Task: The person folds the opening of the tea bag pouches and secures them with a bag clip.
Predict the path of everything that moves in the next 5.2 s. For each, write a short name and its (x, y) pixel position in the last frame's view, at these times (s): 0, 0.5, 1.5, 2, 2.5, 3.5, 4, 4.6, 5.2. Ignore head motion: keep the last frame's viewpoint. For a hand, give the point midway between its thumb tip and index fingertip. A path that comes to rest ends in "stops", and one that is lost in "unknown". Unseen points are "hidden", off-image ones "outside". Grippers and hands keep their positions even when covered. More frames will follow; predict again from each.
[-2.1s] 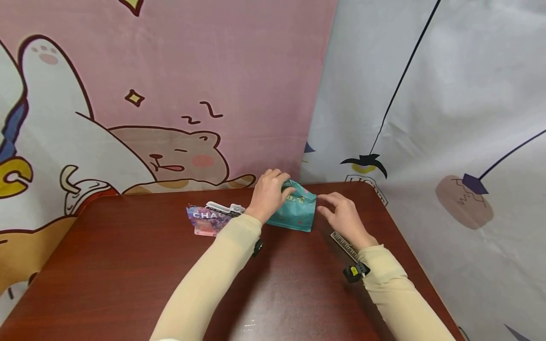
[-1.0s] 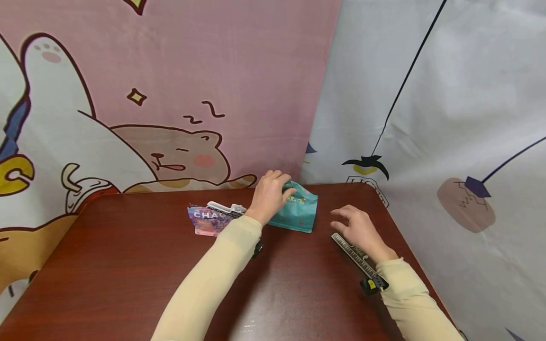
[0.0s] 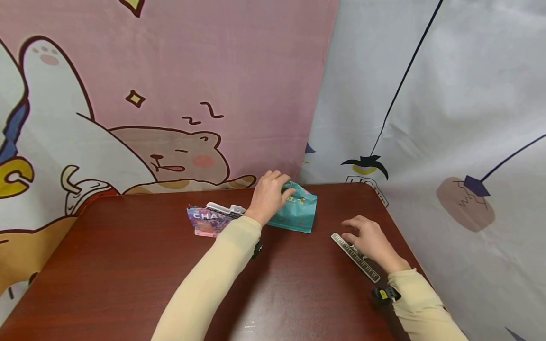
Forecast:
white piano-key bag clip: (356, 257) (356, 257) (355, 255) (354, 255) (354, 255) (355, 255) (353, 253) (351, 248) (349, 245)
right hand: (349, 230) (356, 236) (362, 245) (363, 248) (365, 250) (364, 251) (360, 247) (358, 242) (356, 237)

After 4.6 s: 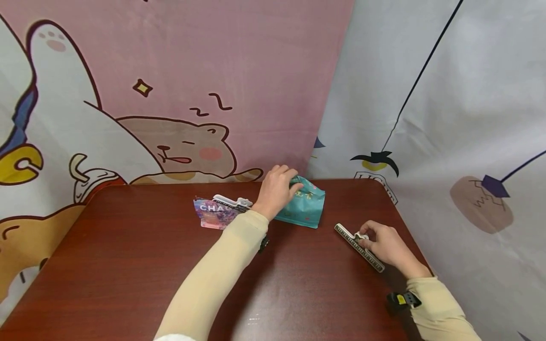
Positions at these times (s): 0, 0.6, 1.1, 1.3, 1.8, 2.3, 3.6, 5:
white piano-key bag clip: (359, 246) (357, 243) (357, 237) (357, 235) (356, 230) (356, 224) (351, 215) (350, 209)
right hand: (365, 240) (363, 235) (364, 231) (365, 228) (367, 223) (367, 217) (364, 210) (363, 204)

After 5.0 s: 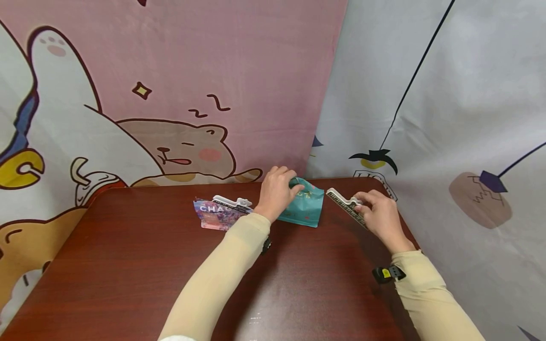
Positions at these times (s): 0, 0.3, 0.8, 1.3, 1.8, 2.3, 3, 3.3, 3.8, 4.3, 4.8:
white piano-key bag clip: (349, 207) (347, 206) (345, 204) (344, 203) (343, 203) (341, 202) (338, 200) (337, 199) (336, 198) (333, 196) (328, 193)
right hand: (362, 202) (360, 200) (356, 199) (354, 198) (354, 197) (353, 195) (350, 193) (349, 192) (348, 192) (345, 191) (341, 187)

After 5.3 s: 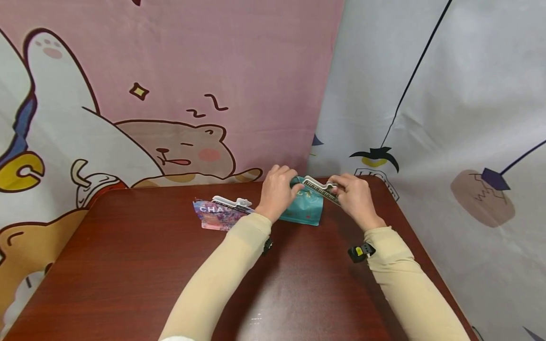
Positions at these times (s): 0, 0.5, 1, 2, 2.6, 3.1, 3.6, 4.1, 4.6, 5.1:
white piano-key bag clip: (324, 190) (321, 189) (317, 186) (317, 185) (315, 185) (312, 183) stops
left hand: (308, 182) (307, 182) (307, 182) (297, 172) stops
right hand: (337, 184) (334, 183) (330, 181) (330, 181) (328, 180) stops

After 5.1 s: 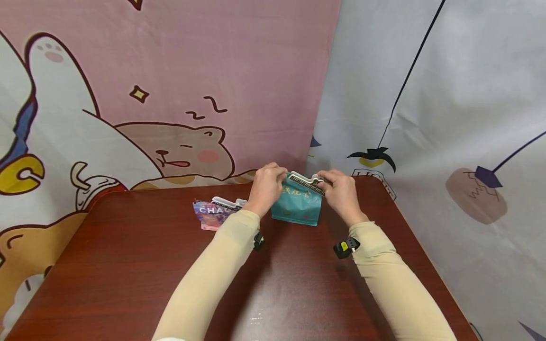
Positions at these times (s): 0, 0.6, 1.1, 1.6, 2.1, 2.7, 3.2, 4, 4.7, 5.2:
left hand: (293, 172) (291, 170) (291, 170) (291, 172) (291, 172) (291, 172) (291, 171) (290, 171) (284, 167) (272, 171)

